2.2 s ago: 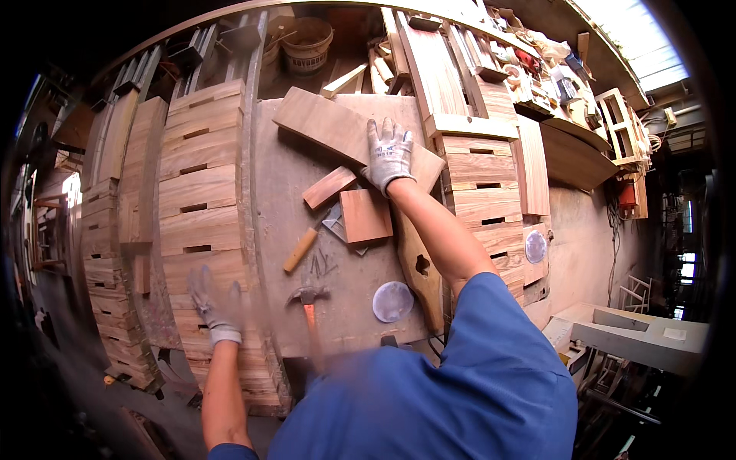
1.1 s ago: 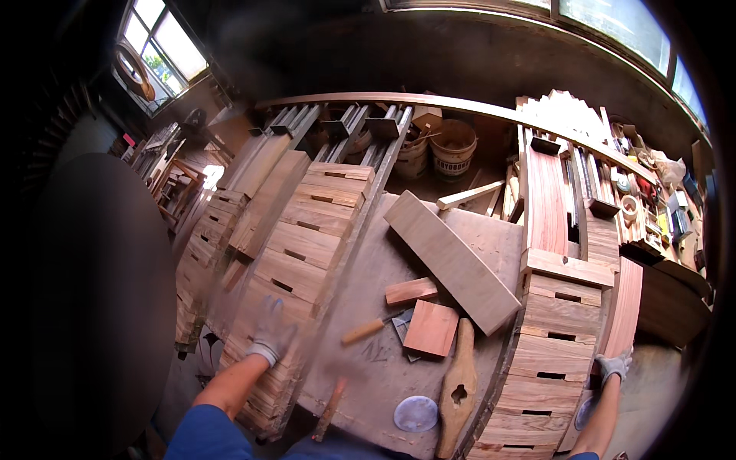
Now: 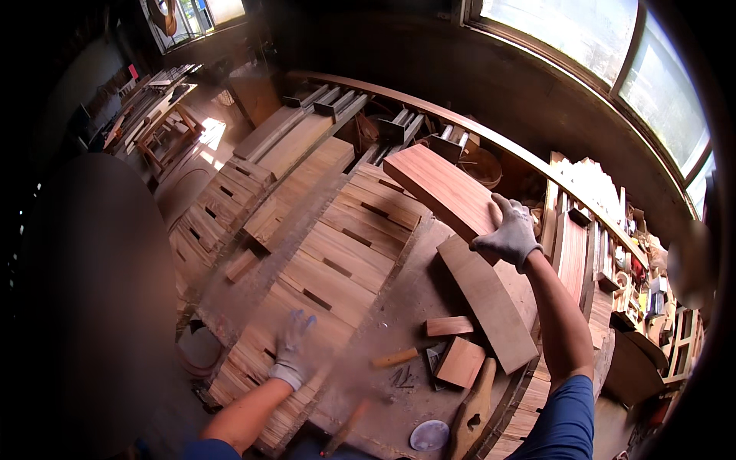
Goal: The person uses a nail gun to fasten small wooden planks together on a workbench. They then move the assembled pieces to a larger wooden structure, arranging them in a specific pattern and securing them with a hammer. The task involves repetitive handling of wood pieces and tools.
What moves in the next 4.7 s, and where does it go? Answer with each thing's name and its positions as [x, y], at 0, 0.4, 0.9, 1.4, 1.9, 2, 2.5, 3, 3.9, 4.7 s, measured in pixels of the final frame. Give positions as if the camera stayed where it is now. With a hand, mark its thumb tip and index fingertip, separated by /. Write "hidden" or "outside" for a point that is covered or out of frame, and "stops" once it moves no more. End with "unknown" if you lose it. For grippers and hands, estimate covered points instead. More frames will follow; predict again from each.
long reddish wooden block: [446, 193] [396, 154] [398, 159] [400, 164] [390, 166] stops
wooden wrench with center hole: [474, 419] [474, 419] [474, 419] [474, 419] [474, 419] [474, 419] [474, 419] [474, 419] [485, 398] outside
claw hammer with orange handle: [351, 423] [351, 423] [351, 423] [351, 423] [351, 423] [351, 423] [362, 405] [354, 418] stops
left hand: [329, 353]/[310, 319] [328, 363]/[310, 328] [324, 370]/[309, 332] [325, 370]/[308, 333] [325, 364]/[308, 329] [325, 362]/[307, 327] [332, 342]/[313, 309] [276, 390]/[272, 368] outside/[257, 454] [212, 412]/[217, 403]
right hand: [477, 244]/[499, 197] [430, 184]/[437, 146] [433, 189]/[441, 159] [450, 170]/[461, 184] [440, 194]/[459, 196] [433, 219]/[453, 211] [344, 421]/[351, 407] outside [460, 440]/[482, 433] outside

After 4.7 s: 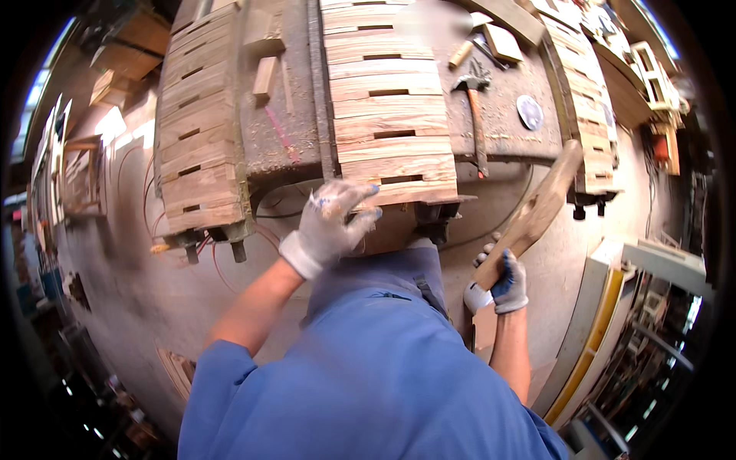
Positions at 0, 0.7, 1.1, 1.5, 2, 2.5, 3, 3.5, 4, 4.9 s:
wooden wrench with center hole: [531, 213] [449, 240] [447, 263] [404, 149] [384, 146] stops
left hand: [375, 215]/[374, 191] [375, 209]/[383, 174] [385, 213]/[390, 178] [366, 152]/[356, 123] [342, 95]/[321, 83] [340, 94]/[323, 87] stops
right hand: [503, 251]/[496, 238] [393, 257]/[406, 255] [386, 272]/[393, 269] [375, 217]/[405, 204] [446, 233]/[437, 227] [422, 235]/[446, 232] [438, 232]/[432, 225] [425, 237]/[427, 230] [442, 231]/[436, 231] [437, 231]/[436, 231]

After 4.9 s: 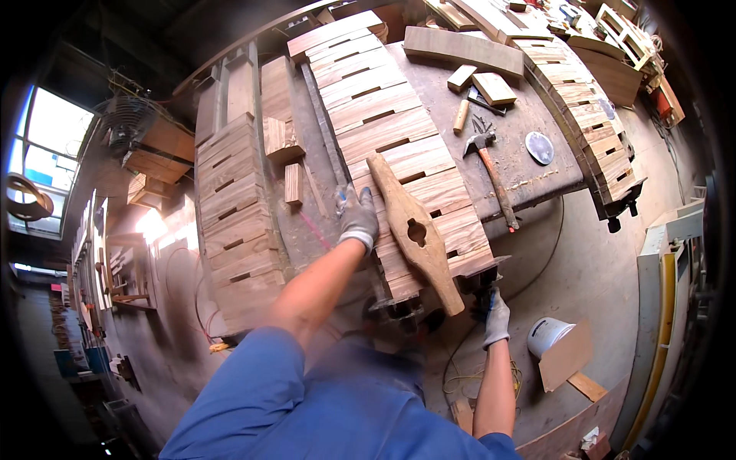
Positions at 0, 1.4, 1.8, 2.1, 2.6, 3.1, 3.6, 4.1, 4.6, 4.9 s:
right hand: [485, 293]/[484, 292] [478, 302]/[496, 287] [496, 287]/[481, 292] [481, 299]/[496, 288] [492, 289]/[491, 290] [499, 287]/[482, 292] [477, 296]/[490, 288] [478, 301]/[497, 288] [491, 290]/[490, 291] [479, 296]/[490, 290]

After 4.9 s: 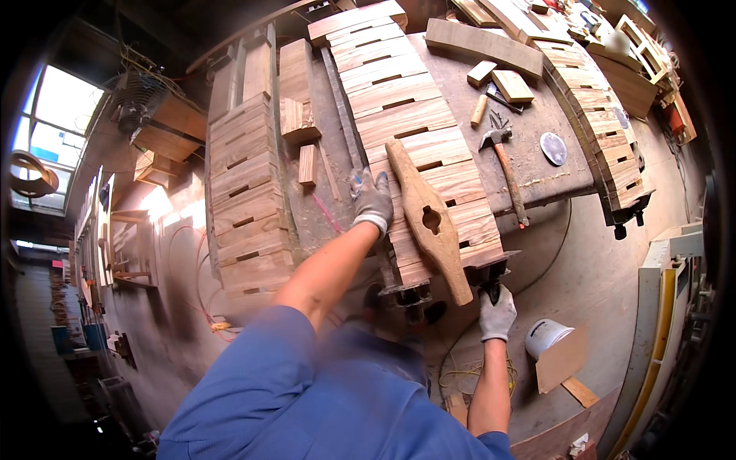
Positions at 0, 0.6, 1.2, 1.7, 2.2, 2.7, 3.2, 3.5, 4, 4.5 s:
right hand: [486, 291]/[497, 285] [484, 298]/[501, 286] [487, 293]/[503, 286] [500, 284]/[484, 289] [492, 290]/[493, 285] [482, 296]/[505, 283] [500, 284]/[498, 285] [484, 291]/[498, 284] [484, 294]/[504, 283] [497, 286]/[483, 287]

